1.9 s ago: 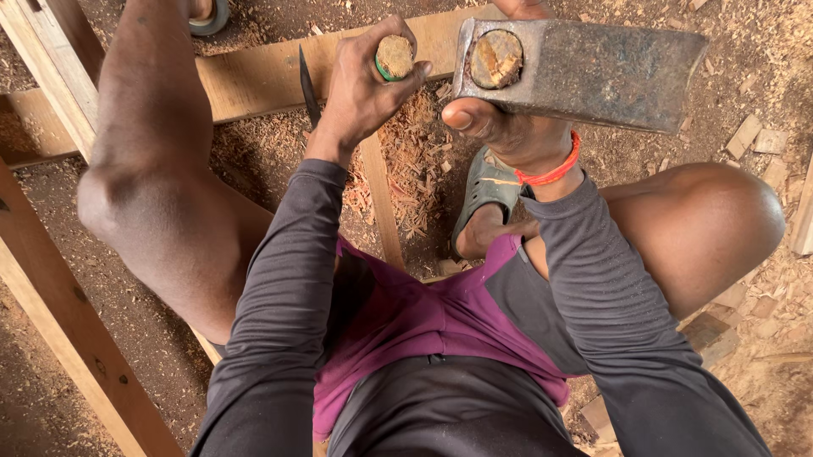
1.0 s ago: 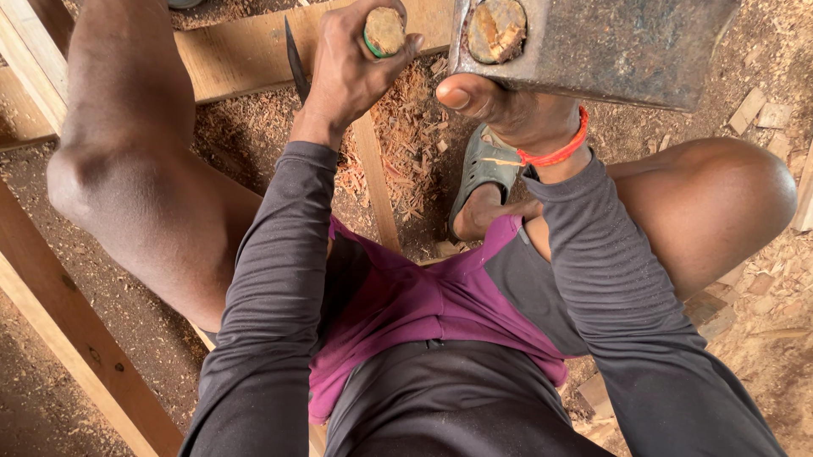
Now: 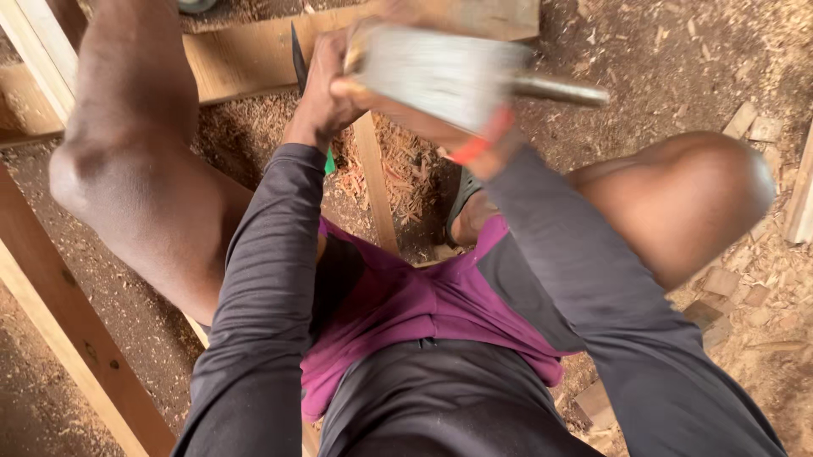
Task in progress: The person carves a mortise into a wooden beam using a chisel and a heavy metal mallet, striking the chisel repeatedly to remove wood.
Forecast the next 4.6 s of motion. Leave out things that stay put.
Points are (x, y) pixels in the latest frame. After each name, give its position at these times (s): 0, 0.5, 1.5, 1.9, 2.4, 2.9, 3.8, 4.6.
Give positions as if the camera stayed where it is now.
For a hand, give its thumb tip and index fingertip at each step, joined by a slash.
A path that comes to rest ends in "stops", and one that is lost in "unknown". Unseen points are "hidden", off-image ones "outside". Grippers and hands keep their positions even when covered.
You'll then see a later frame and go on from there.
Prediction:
heavy metal mallet (adze) with long handle: (438, 76) (397, 76) (367, 88) (538, 17) (541, 16) (551, 15) (449, 47) (465, 15)
green-handled chisel: hidden hidden hidden (346, 52) (371, 32) (378, 36) hidden (353, 34)
left hand: (385, 74)/(362, 30) (377, 86)/(362, 43) (361, 74)/(362, 62) (387, 62)/(367, 55) (415, 39)/(389, 33) (414, 40)/(392, 22) (393, 75)/(375, 52) (397, 54)/(370, 18)
right hand: (360, 99)/(378, 16) (338, 106)/(353, 20) (341, 122)/(348, 49) (409, 59)/outside (414, 62)/outside (424, 64)/(441, 37) (351, 87)/outside (353, 69)/(376, 5)

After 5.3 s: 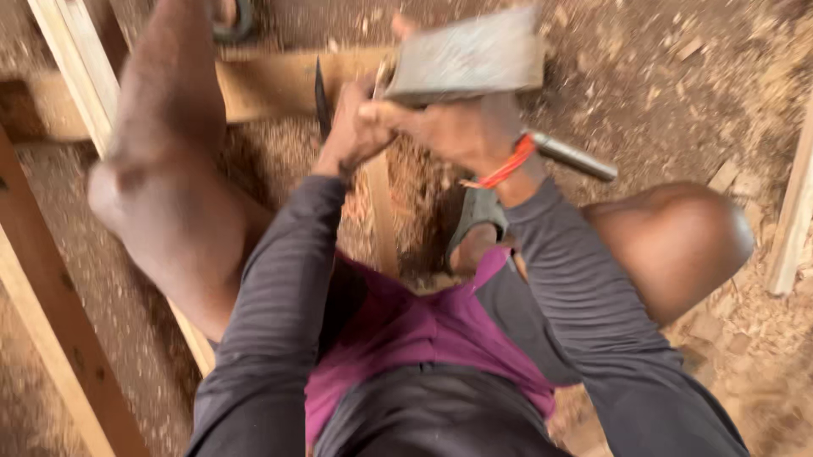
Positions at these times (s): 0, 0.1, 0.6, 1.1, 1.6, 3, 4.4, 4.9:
heavy metal mallet (adze) with long handle: (464, 61) (449, 72) (505, 95) (535, 80) (534, 83) (430, 95) (431, 59) (469, 84)
green-handled chisel: (372, 76) (371, 77) (367, 82) (349, 69) (346, 70) hidden hidden (380, 101)
left hand: (402, 99)/(401, 82) (404, 104)/(396, 80) (404, 88)/(396, 67) (389, 57)/(367, 62) (389, 58)/(364, 67) (396, 96)/(392, 79) (402, 85)/(391, 54) (413, 108)/(405, 93)
right hand: (375, 122)/(402, 37) (378, 126)/(386, 94) (410, 123)/(435, 23) (433, 110)/(458, 19) (427, 113)/(455, 26) (376, 127)/(395, 78) (365, 105)/(396, 60) (395, 121)/(407, 92)

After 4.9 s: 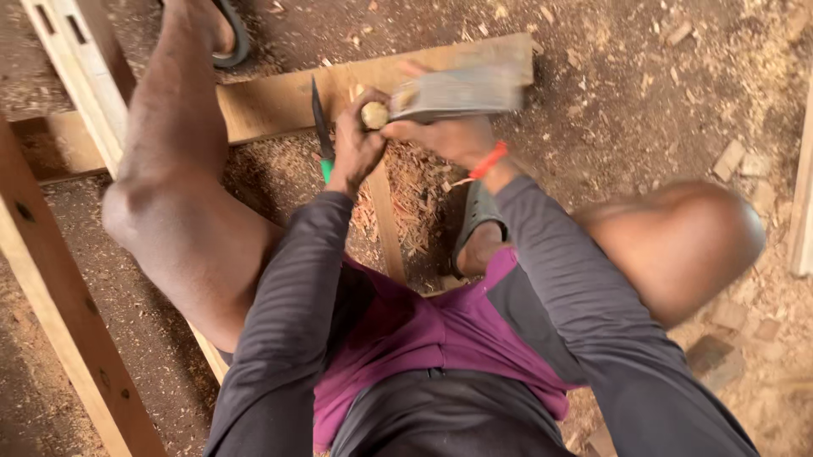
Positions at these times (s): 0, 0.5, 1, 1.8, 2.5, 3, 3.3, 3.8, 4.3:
heavy metal mallet (adze) with long handle: (457, 93) (551, 105) (548, 104) (543, 107) (532, 102) (529, 99) (527, 100) (511, 81) (467, 60)
green-handled chisel: (373, 116) (426, 142) (413, 163) stops
green-handled chisel with long dark blade: (324, 140) (324, 140) (341, 106) (395, 75) (376, 32) (332, 28) (331, 30) (375, 49) hidden
left hand: (406, 120)/(397, 106) (432, 193)/(457, 189) (369, 135)/(368, 107) (368, 105)/(340, 80) (379, 54)/(364, 69) (360, 44)/(353, 48) (356, 44)/(347, 45) (399, 58)/(370, 36) (407, 108)/(396, 87)
right hand: (388, 134)/(398, 106) (523, 90)/(515, 67) (514, 96)/(508, 72) (500, 101)/(494, 72) (489, 101)/(486, 73) (485, 99)/(482, 71) (482, 100)/(479, 72) (446, 107)/(445, 91) (386, 112)/(402, 53)

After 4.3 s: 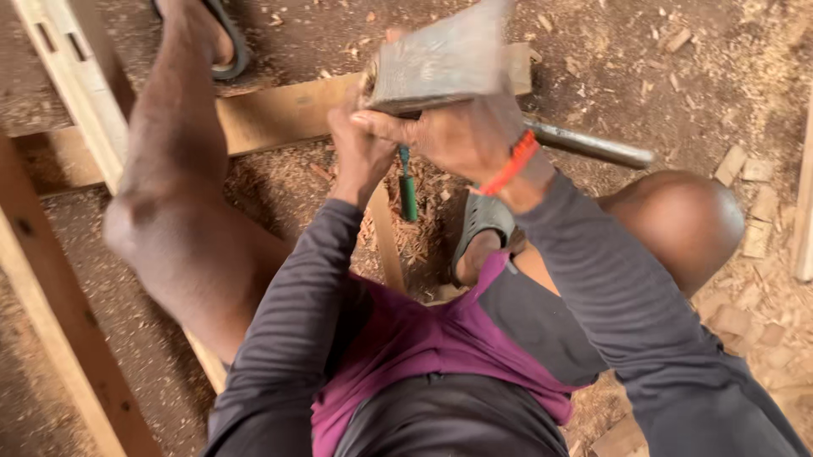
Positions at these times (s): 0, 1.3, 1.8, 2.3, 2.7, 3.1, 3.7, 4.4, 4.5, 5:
heavy metal mallet (adze) with long handle: (442, 63) (411, 103) (416, 119) (548, 68) (536, 56) (528, 64) (455, 92) (470, 85) (444, 120) (510, 93)
green-handled chisel with long dark blade: hidden hidden (360, 117) (323, 97) (330, 97) (331, 96) (363, 110) (369, 110) stops
left hand: (396, 111)/(385, 90) (366, 95)/(355, 78) (378, 123)/(374, 116) (363, 67)/(348, 81) (366, 70)/(352, 86) (366, 73)/(354, 83) (395, 110)/(370, 98) (392, 119)/(352, 89) (383, 126)/(363, 108) (412, 117)/(392, 93)
right hand: (361, 119)/(377, 59) (361, 138)/(372, 85) (363, 155)/(380, 109) (431, 117)/(454, 22) (431, 104)/(450, 30) (422, 112)/(442, 41) (354, 133)/(354, 76) (387, 191)/(362, 120) (366, 180)/(357, 114) (402, 128)/(426, 39)

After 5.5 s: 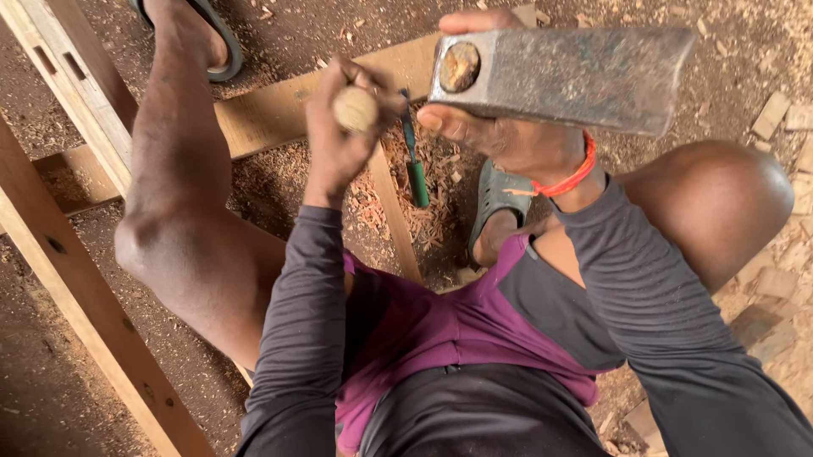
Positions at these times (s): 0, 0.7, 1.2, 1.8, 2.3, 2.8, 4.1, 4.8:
heavy metal mallet (adze) with long handle: (559, 76) (611, 70) (600, 77) (592, 77) (595, 73) (599, 106) (599, 121) (438, 120)
green-handled chisel with long dark blade: (356, 110) (414, 168) (413, 164) (410, 162) (407, 155) (412, 99) (400, 94) hidden
left hand: (394, 94)/(374, 84) (451, 213)/(464, 186) (448, 211)/(464, 181) (443, 209)/(461, 179) (441, 188)/(452, 159) (430, 110)/(421, 78) (420, 92)/(412, 91) (380, 105)/(368, 63)
right hand: (423, 125)/(455, 37) (470, 108)/(501, 26) (461, 120)/(487, 33) (463, 121)/(494, 36) (475, 122)/(501, 80) (469, 141)/(480, 111) (450, 148)/(457, 123) (378, 151)/(378, 115)

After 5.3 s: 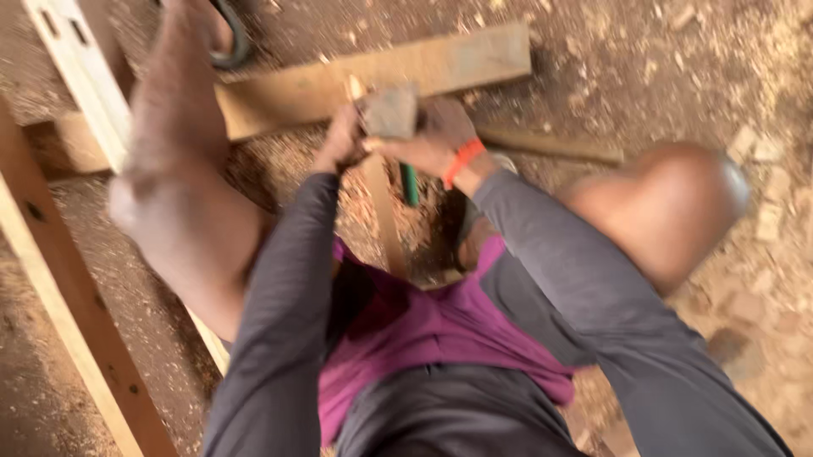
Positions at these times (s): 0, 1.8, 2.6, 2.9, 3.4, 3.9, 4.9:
heavy metal mallet (adze) with long handle: (396, 114) (430, 102) (414, 84) (486, 81) (394, 69) (510, 63) (442, 90)
right hand: (370, 140)/(385, 102) (376, 120)/(362, 104) (357, 120)/(367, 87) (349, 116)/(348, 73) (358, 125)/(383, 103) (396, 101)/(415, 76) (373, 111)/(372, 93)

